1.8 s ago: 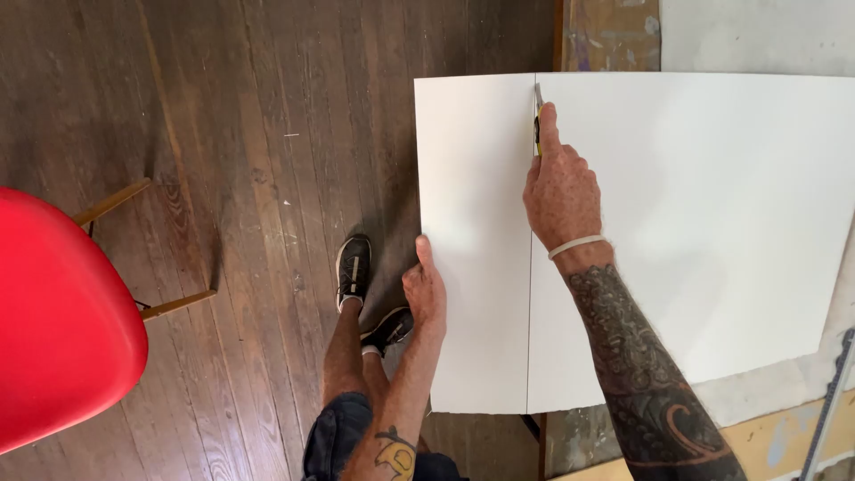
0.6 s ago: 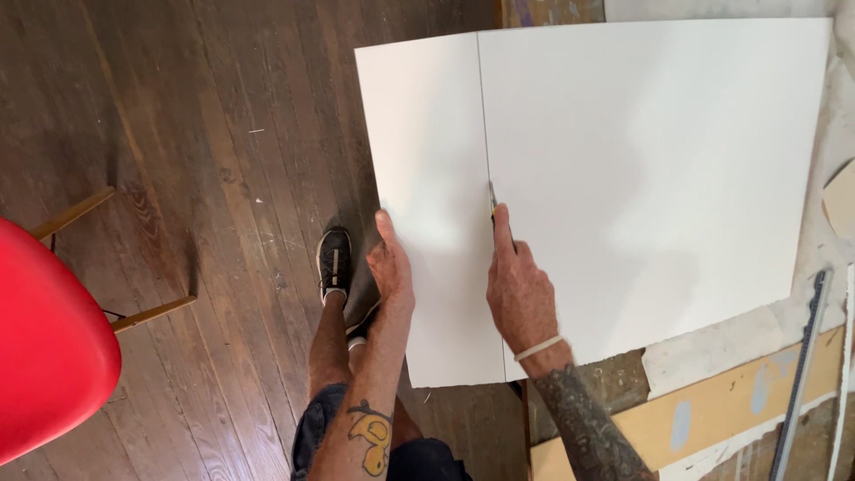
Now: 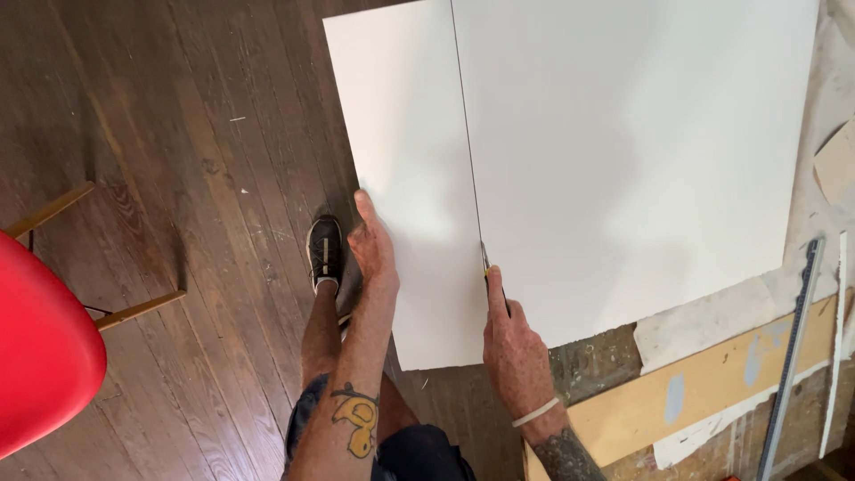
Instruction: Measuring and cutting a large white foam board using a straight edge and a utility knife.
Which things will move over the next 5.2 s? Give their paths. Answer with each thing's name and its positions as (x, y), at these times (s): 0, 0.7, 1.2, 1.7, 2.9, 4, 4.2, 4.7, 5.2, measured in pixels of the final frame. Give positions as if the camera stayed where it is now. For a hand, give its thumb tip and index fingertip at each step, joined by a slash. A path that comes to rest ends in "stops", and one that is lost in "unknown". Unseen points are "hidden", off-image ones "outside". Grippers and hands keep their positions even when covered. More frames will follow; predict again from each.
yellow and black utility knife: (492, 285) (502, 363) (513, 405) (528, 294) (467, 43) (468, 44) (467, 43) (465, 43) (462, 65)
narrow white foam board panel: (413, 191) (414, 193) (419, 190) (416, 189) (425, 191) stops
left hand: (359, 193)/(374, 236) (359, 193)/(392, 224) (361, 191)/(381, 234) (359, 192)/(378, 238) (369, 192)/(376, 241) (375, 198)/(405, 239) stops
right hand: (492, 321)/(494, 270) (512, 413)/(501, 355) (521, 451)/(510, 389) (519, 322)/(536, 269) (471, 81)/(477, 13) (471, 82)/(477, 13) (471, 80)/(477, 12) (470, 80)/(473, 15) (471, 109)/(470, 46)

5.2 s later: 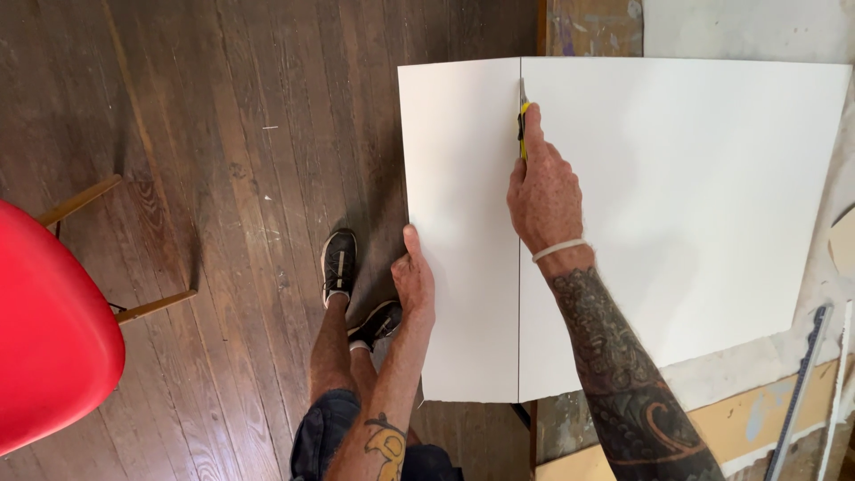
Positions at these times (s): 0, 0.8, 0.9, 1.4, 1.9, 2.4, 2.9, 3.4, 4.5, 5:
yellow and black utility knife: (522, 127) (521, 265) (521, 288) (519, 386) outside (544, 478) (590, 442) (538, 119) (526, 105) (521, 133)
narrow white foam board panel: (464, 234) (461, 230) (460, 230) (460, 233) (459, 231) (450, 224) (450, 227) (463, 241) stops
left hand: (413, 232)/(434, 275) (410, 232)/(434, 269) (410, 233)/(435, 269) (405, 229)/(406, 271) (413, 233)/(426, 251) (420, 241)/(386, 267) (411, 235)/(409, 251) (410, 235)/(434, 257) (416, 242)/(442, 264) (412, 235)/(441, 256)
right hand: (525, 167)/(533, 111) (522, 300)/(527, 250) (521, 321)/(526, 271) (512, 416)/(531, 373) outside outside/(548, 467) (575, 449)/(591, 424) (536, 157)/(546, 102) (525, 143)/(533, 86) (521, 170)/(527, 112)

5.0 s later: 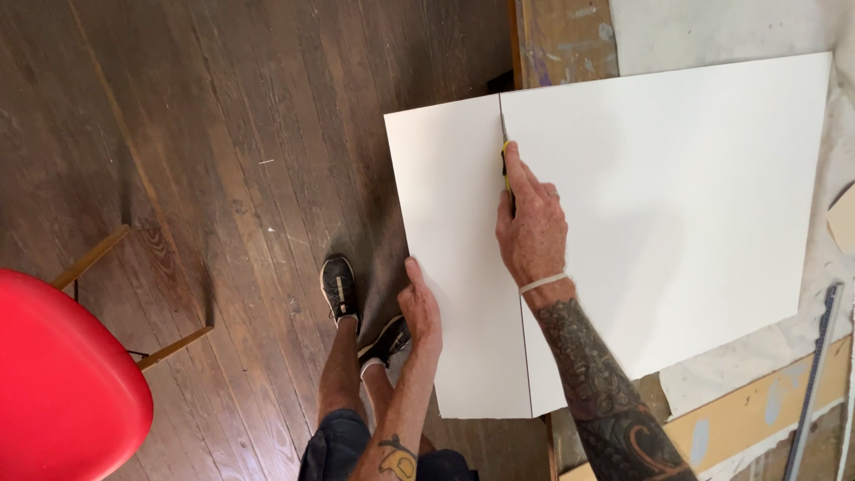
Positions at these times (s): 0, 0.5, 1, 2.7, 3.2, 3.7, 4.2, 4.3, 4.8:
yellow and black utility knife: (506, 163) (513, 243) (520, 338) (501, 157) (506, 150) (507, 215) (518, 361) (522, 384) outside
left hand: (413, 263)/(443, 278) (405, 258)/(433, 274) (402, 259)/(429, 286) (377, 282)/(383, 273) (376, 278)/(372, 279) (409, 261)/(416, 288) (393, 262)/(409, 293) (394, 263)/(412, 293) (396, 263)/(416, 291)
right hand: (511, 198)/(510, 144) (515, 270)/(516, 225) (518, 361)/(527, 324) (502, 183)/(507, 129) (506, 177)/(511, 124) (508, 239)/(508, 197) (512, 380)/(523, 344) (515, 404)/(526, 369) outside

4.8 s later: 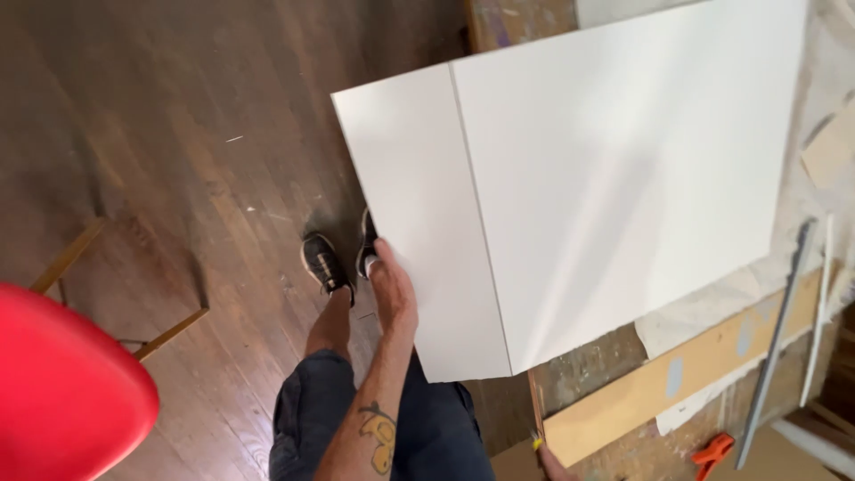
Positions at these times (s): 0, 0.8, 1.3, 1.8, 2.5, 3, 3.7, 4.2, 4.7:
yellow and black utility knife: (538, 446) (466, 99) (468, 101) (462, 101) (486, 256) (521, 383) (476, 118) (465, 92) (467, 93)
left hand: (373, 241)/(397, 264) (379, 235)/(362, 242) (378, 234)/(351, 237) (389, 236)/(366, 241) (379, 243)/(358, 255) (377, 245)/(375, 253) (392, 250)/(394, 256) (386, 248)/(377, 247) (392, 239)/(368, 241)
right hand: (542, 470)/(535, 439) (468, 127)/(468, 69) (471, 128)/(471, 70) (469, 129)/(463, 71) (487, 277)/(490, 236) (522, 410)/(522, 368) (472, 148)/(477, 90) (465, 119)/(467, 59) (466, 119)/(468, 62)

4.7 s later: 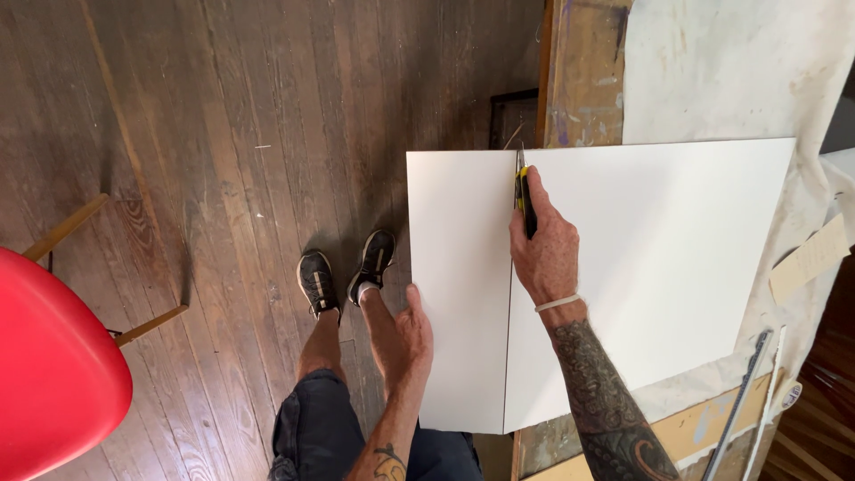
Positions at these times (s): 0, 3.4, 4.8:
yellow and black utility knife: (525, 195) outside outside
narrow white foam board panel: (462, 291) (478, 334) outside
left hand: (417, 296)/(393, 293) (452, 371)/(441, 348) outside
right hand: (520, 215)/(532, 171) outside outside

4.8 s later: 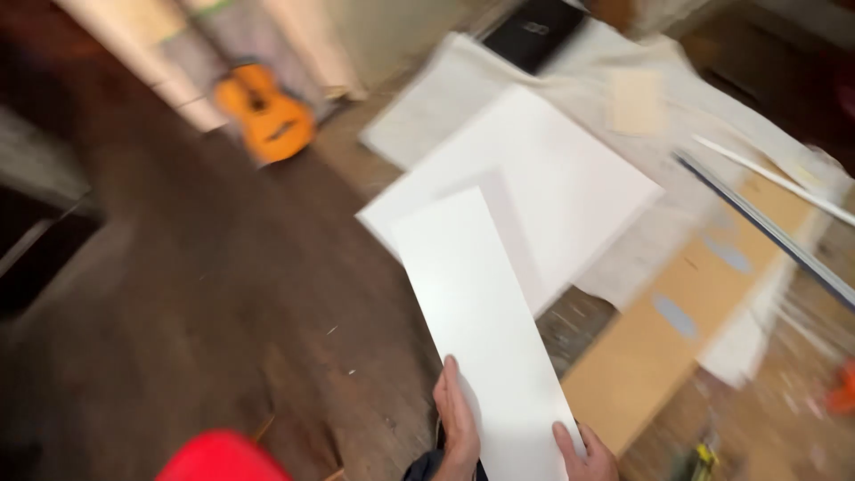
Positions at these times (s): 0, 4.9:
orange spring clamp: (843, 390) (802, 382)
right hand: (557, 425)/(566, 442) (759, 388)/(766, 389)

